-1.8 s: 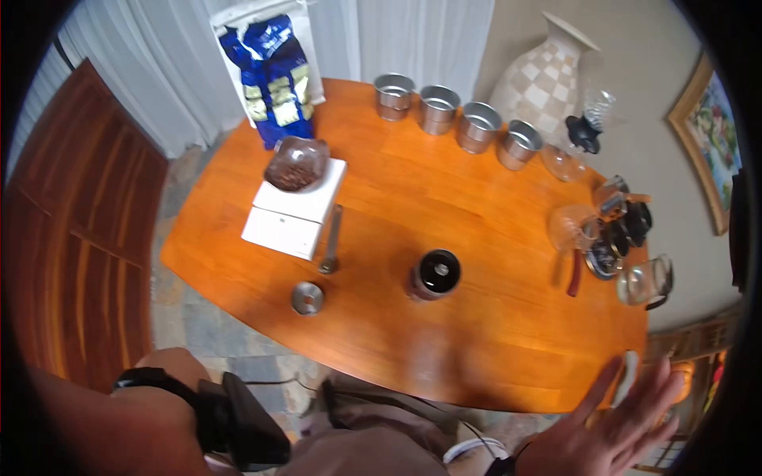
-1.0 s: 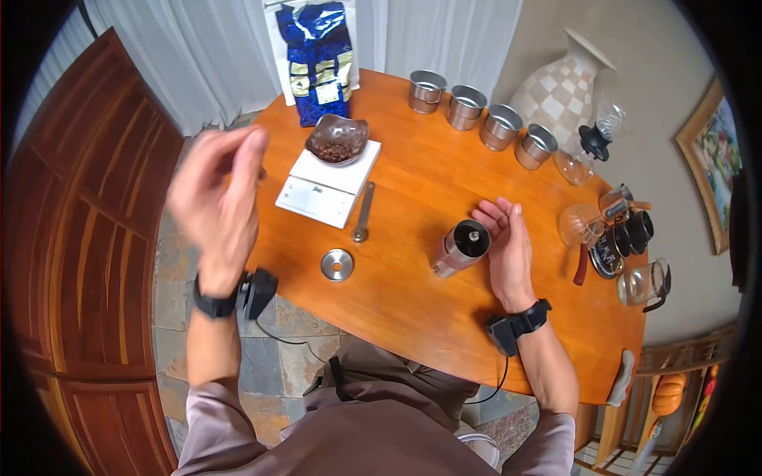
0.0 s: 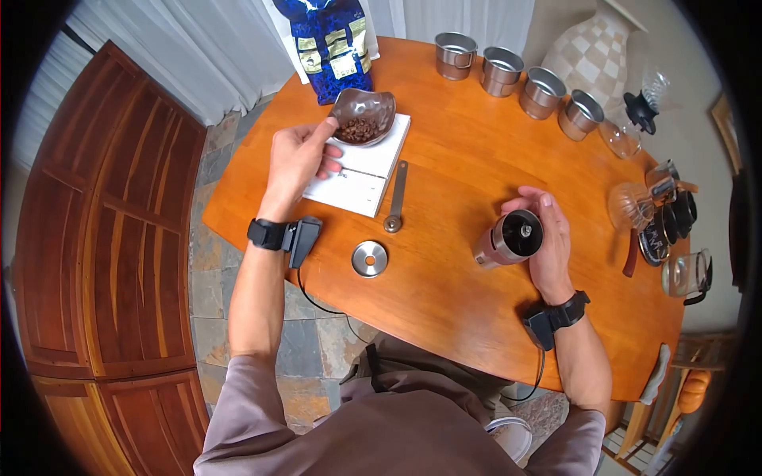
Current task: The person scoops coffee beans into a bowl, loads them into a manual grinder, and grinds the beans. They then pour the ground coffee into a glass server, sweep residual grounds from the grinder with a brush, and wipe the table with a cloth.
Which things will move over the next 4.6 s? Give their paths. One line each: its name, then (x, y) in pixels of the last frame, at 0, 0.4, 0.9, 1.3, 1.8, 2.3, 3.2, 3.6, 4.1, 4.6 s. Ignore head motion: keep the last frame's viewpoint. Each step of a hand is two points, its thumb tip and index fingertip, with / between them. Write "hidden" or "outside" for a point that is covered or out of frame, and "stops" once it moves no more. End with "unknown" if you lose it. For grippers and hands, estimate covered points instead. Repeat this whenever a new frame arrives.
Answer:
small translucent brown bowl: (362, 118) (353, 125) (353, 136) stops
left hand: (328, 125)/(335, 138) (322, 134)/(330, 144) (282, 160)/(285, 161) (310, 164)/(306, 178) (304, 162)/(305, 173) (303, 177)/(304, 169) (316, 163)/(305, 169) (365, 225)/(352, 179) (381, 241)/(364, 180) (393, 253)/(361, 173)
right hand: (544, 193)/(519, 189) (543, 194)/(517, 192) (540, 195)/(516, 192) (540, 194)/(518, 192) (537, 197)/(514, 197) (534, 201)/(517, 200) (527, 208)/(512, 198) (525, 208)/(514, 198) (524, 211)/(513, 202) (529, 204)/(513, 200)

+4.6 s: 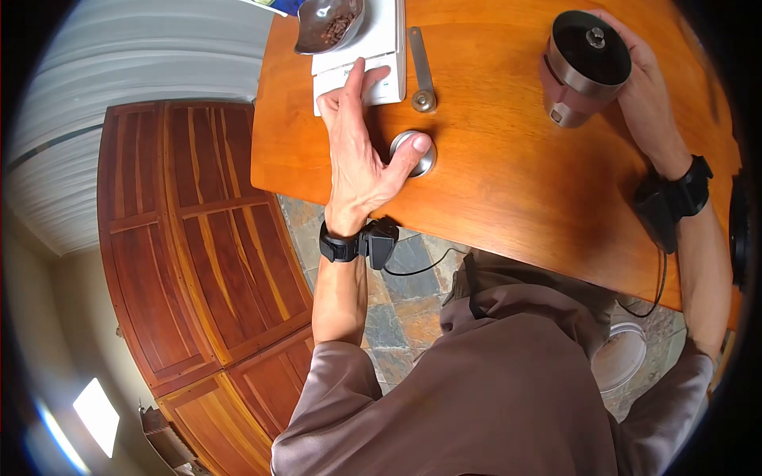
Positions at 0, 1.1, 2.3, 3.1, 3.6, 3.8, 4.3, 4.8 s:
left hand: (433, 138)/(352, 60) (351, 87)/(295, 90) (330, 98)/(316, 96) (335, 101)/(323, 96) (332, 100)/(323, 97) (333, 100)/(321, 97) (321, 95)/(305, 96) (305, 91)/(304, 91)
right hand: (590, 24)/(566, 25) (591, 41)/(589, 45) unknown

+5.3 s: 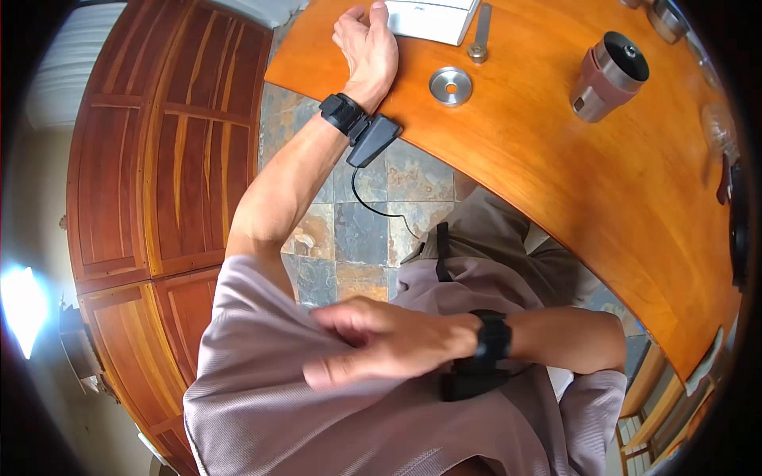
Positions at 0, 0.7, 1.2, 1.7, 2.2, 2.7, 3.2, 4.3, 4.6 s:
small translucent brown bowl: outside outside outside outside outside outside outside (626, 35) (657, 61)
left hand: (376, 2)/(365, 10) (381, 2)/(366, 11) outside/(364, 10) (371, 3)/(364, 11) (363, 1)/(355, 8) outside (415, 0)/outside outside unknown
right hand: (304, 385)/(312, 362) (306, 465)/(291, 441) (375, 445)/(339, 393) unknown

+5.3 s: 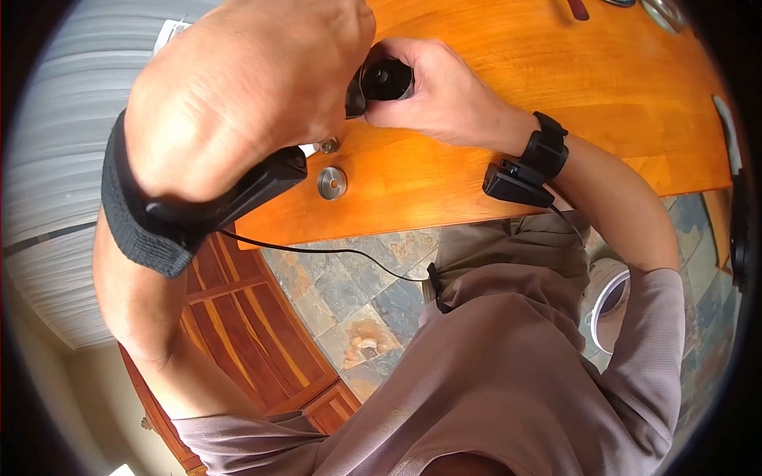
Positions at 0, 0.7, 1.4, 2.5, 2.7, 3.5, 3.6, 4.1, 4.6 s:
small translucent brown bowl: (356, 93) (250, 93) (267, 97) (260, 102) stops
manual coffee grinder body: (387, 81) (388, 83) (391, 81) (396, 87) (394, 88) (403, 67) (402, 60) (412, 67) (413, 79)
round steel grinder lid: (332, 183) (332, 183) (332, 183) (332, 183) (332, 183) (329, 124) (322, 71) (375, 50) (399, 71)
left hand: (330, 89)/outside (268, 129)/(230, 74) (284, 111)/(249, 93) (399, 350)/(405, 351) (377, 282)/(383, 272) (347, 137)/(316, 107) (342, 90)/(314, 54) (376, 80)/(375, 23) (417, 15)/outside
right hand: (367, 110)/(366, 82) (360, 115)/(366, 78) (360, 116)/(366, 78) (400, 150)/(379, 112) (401, 145)/(379, 110) (398, 115)/(380, 76) (396, 109)/(377, 66) (402, 105)/(384, 64) (402, 106)/(385, 66)

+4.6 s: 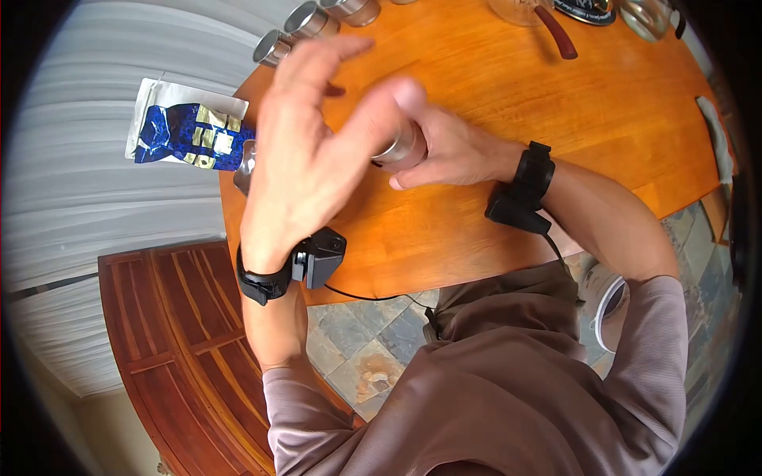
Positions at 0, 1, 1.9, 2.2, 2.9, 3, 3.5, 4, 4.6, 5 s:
round steel grinder lid: (391, 143) (384, 129) (376, 132) (381, 129) (381, 129) (381, 129) (394, 123) (405, 127) stops
metal crank handle with knob: hidden hidden hidden (315, 152) (530, 122) (497, 112) (435, 120) (437, 94) (435, 99) (424, 99)
left hand: (413, 107)/(376, 54) (305, 48)/(340, 47) (302, 180)/(303, 178) (349, 170)/(318, 153) (420, 169)/(313, 130) (417, 162)/(317, 109) (446, 161)/(400, 106) (450, 164)/(415, 117) stops
right hand: (397, 181)/(376, 136) (396, 183)/(376, 146) (381, 124)/(371, 104) (412, 50)/(415, 88) (542, 125)/(540, 152) (512, 119)/(521, 145) (428, 121)/(451, 134) (443, 97)/(452, 97) (444, 87)/(440, 89) (431, 88)/(432, 93)

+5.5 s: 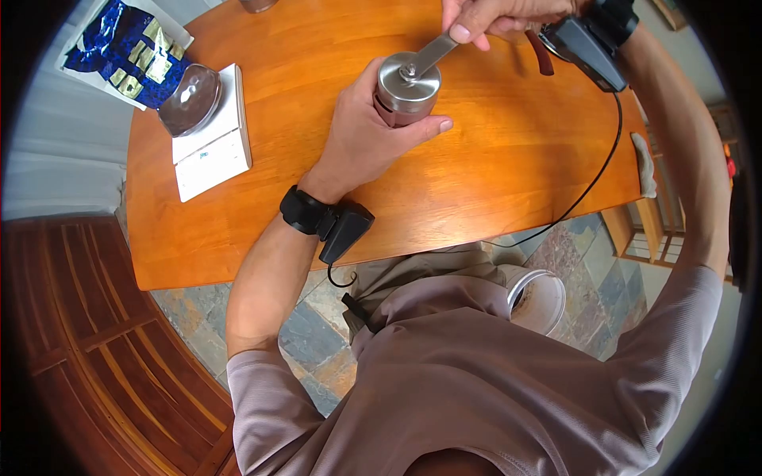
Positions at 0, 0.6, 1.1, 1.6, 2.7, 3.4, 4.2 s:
manual coffee grinder body: (406, 90) (407, 90) (427, 105) (429, 116) (423, 103) (406, 92) (428, 88)
round steel grinder lid: (408, 77) (409, 75) (432, 95) (438, 104) (430, 93) (407, 81) (431, 75)
metal crank handle with knob: (438, 49) (456, 51) (498, 108) (445, 147) (369, 76) (406, 37) (484, 76)
left hand: (444, 125)/(423, 78) (441, 120)/(420, 77) (458, 138)/(442, 96) (450, 162)/(439, 107) (445, 136)/(437, 107) (436, 131)/(424, 101) (453, 127)/(442, 103)
right hand: (462, 36)/(455, 38) (489, 51)/(496, 61) (549, 141)/(574, 115) (488, 256)/(518, 227) (278, 71)/(337, 36) outside (511, 66)/(504, 74)

